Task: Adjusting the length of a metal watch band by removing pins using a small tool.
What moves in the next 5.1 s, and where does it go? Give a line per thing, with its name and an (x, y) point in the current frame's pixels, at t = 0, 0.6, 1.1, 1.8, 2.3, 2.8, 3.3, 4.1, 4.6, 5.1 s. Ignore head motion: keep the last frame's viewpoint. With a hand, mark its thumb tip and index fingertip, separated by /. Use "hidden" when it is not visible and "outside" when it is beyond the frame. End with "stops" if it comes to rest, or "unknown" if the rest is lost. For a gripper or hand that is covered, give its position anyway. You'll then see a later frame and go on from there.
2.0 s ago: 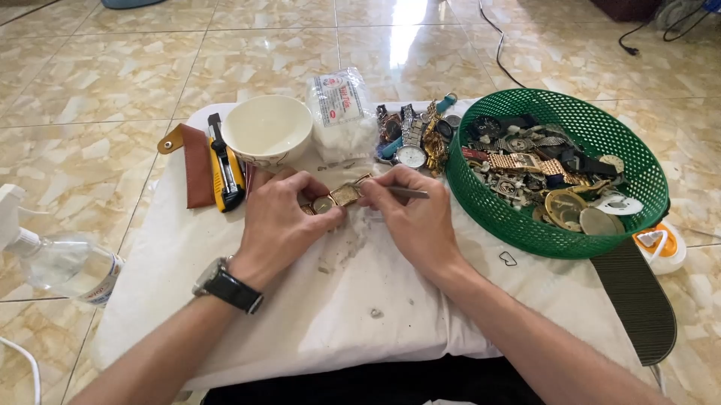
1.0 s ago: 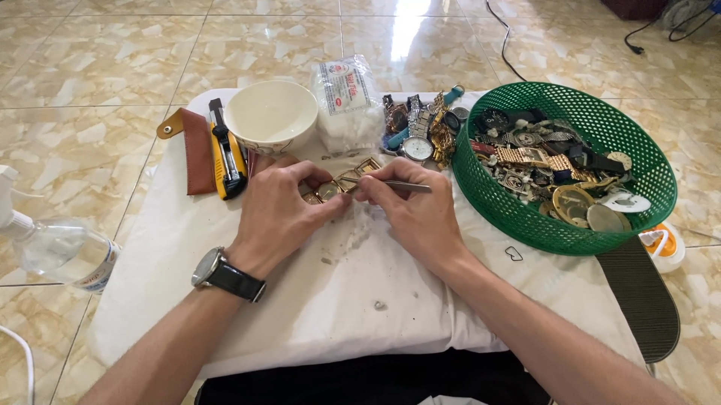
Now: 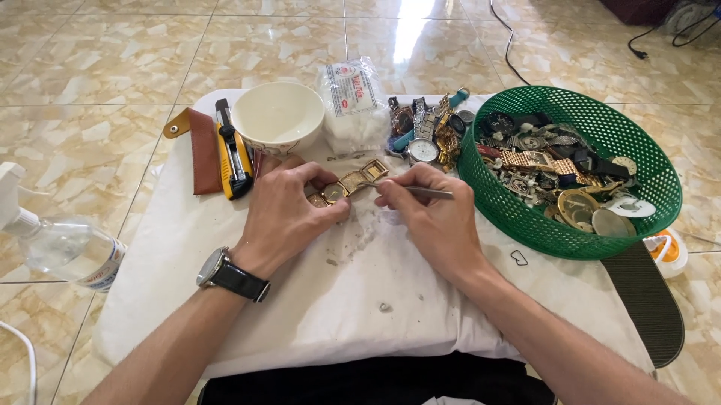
left hand: (353, 203)/(334, 186) (348, 194)/(338, 181) (349, 189)/(338, 183) (347, 189)/(340, 183) (348, 187)/(341, 182) (347, 188)/(340, 182) (347, 186)/(340, 183) stops
right hand: (380, 188)/(379, 190) (385, 183)/(388, 189) (372, 185)/(376, 189) (381, 178)/(383, 181) (370, 184)/(374, 187) (378, 181)/(379, 184) (365, 190)/(367, 191) (374, 177)/(378, 178) stops

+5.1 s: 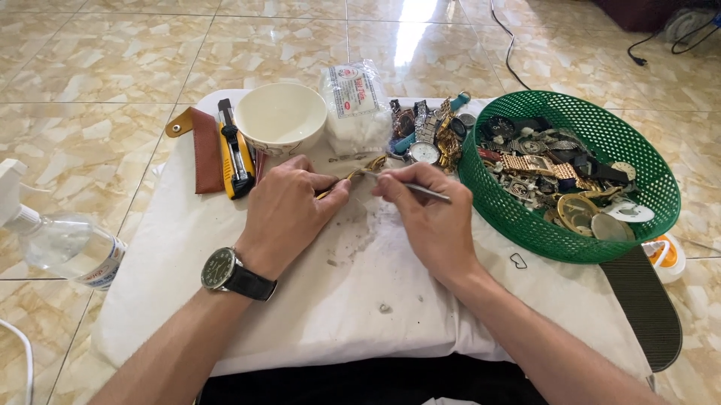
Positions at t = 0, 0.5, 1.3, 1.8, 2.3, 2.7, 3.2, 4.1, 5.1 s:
left hand: (346, 183)/(342, 181) (344, 176)/(341, 168) (350, 176)/(349, 173) (358, 177)/(342, 199) (356, 203)/(354, 175) (359, 202)/(347, 170) (361, 199)/(350, 172) (363, 200)/(357, 176) (363, 200)/(338, 154)

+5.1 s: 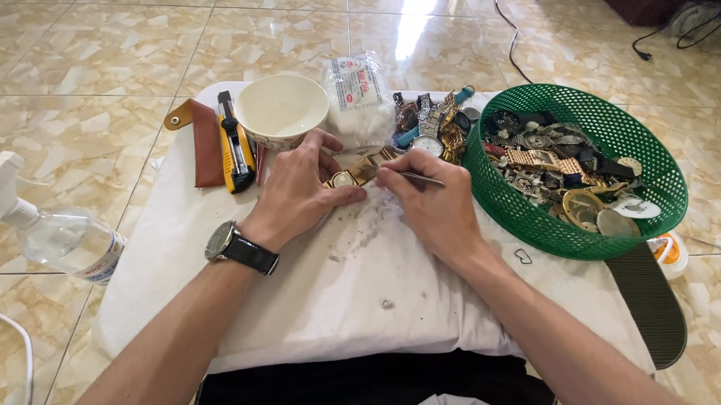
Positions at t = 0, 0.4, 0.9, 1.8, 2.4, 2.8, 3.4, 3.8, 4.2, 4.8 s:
steel tweezers: (406, 174) (397, 177) (406, 181) (404, 192) (405, 179) (409, 178) (405, 180) (401, 184) (399, 181) (391, 189)
left hand: (364, 197)/(339, 150) (364, 197)/(340, 147) (367, 197)/(342, 147) (363, 196)/(348, 167) stops
right hand: (379, 175)/(379, 175) (371, 178)/(370, 178) (378, 183)/(382, 182) (378, 190)/(382, 190) (379, 177)/(383, 178) (386, 178)/(388, 178) (383, 178)/(385, 176) (379, 179)/(381, 183) (375, 177)/(380, 176) (367, 184)/(371, 188)

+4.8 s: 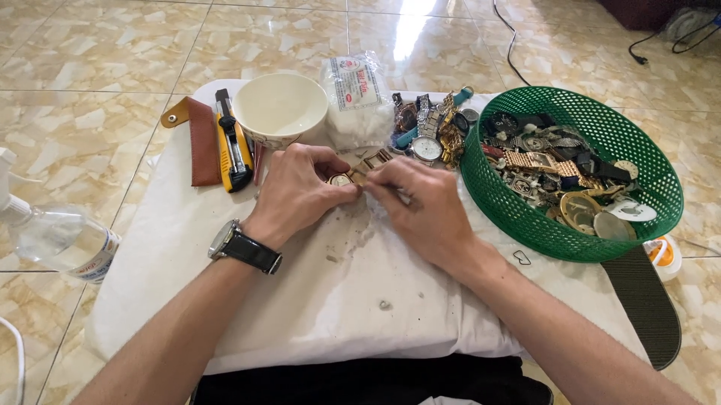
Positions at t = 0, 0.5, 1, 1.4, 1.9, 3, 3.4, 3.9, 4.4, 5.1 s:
gold metal-band watch: (341, 180) (342, 181) (342, 182) (342, 185) (341, 184) (342, 184) (341, 184) (347, 183) (353, 183) (357, 185)
steel tweezers: (390, 189) (399, 179) (390, 194) (392, 190) (396, 185) (405, 197) (407, 195) (408, 186) (399, 196) (404, 186)
right hand: (366, 183)/(370, 188) (375, 174)/(380, 176) (363, 192)/(373, 192) (364, 182)/(372, 185) (364, 182)/(373, 186) (376, 188)/(379, 197) (381, 188)/(385, 192) (376, 183)/(380, 185) (368, 196)/(374, 196) (376, 187)/(380, 187)

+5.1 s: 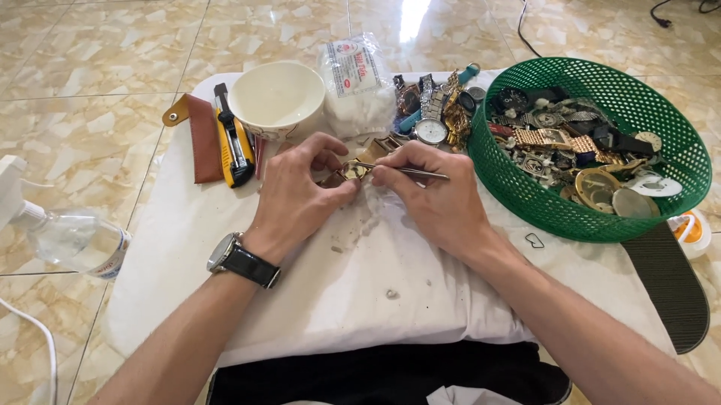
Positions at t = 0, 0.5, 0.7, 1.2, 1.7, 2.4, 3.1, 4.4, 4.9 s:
steel tweezers: (402, 170) (406, 166) (404, 168) (408, 163) (417, 158) (410, 158) (404, 160) (410, 171) (414, 169)
left hand: (357, 187)/(347, 157) (360, 185)/(350, 169) (358, 184)/(351, 156) (353, 170)/(355, 162) (341, 159)/(352, 155) (348, 167)/(353, 152) (347, 167)/(352, 152) (350, 181)/(346, 162) (349, 179)/(353, 151)
right hand: (374, 172)/(378, 172) (372, 171)/(376, 166) (369, 171)/(375, 166) (377, 167)/(380, 163) (393, 152)/(394, 151) (378, 167)/(387, 151) (372, 168)/(382, 156) (378, 171)/(383, 175) (383, 169)/(389, 171)

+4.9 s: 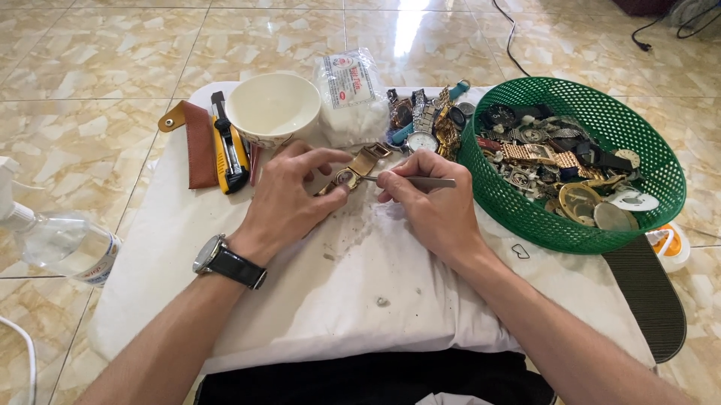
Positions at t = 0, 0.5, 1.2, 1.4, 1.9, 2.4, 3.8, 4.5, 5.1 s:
steel tweezers: (410, 181) (411, 180) (409, 177) (411, 175) (422, 167) (407, 175) stops
left hand: (346, 189)/(351, 161) (348, 196)/(357, 176) (350, 190)/(356, 167) (357, 188)/(356, 167) (347, 166)/(350, 171) (334, 161)/(355, 174) (340, 163)/(350, 169) (341, 157)/(346, 180) (343, 161)/(350, 179)
right hand: (380, 180)/(385, 182) (385, 182)/(390, 180) (384, 181)/(389, 179) (386, 176)/(392, 178) (400, 158)/(407, 165) (377, 178)/(386, 168) (375, 179)/(385, 169) (376, 181)/(383, 167) (372, 175)/(381, 170)

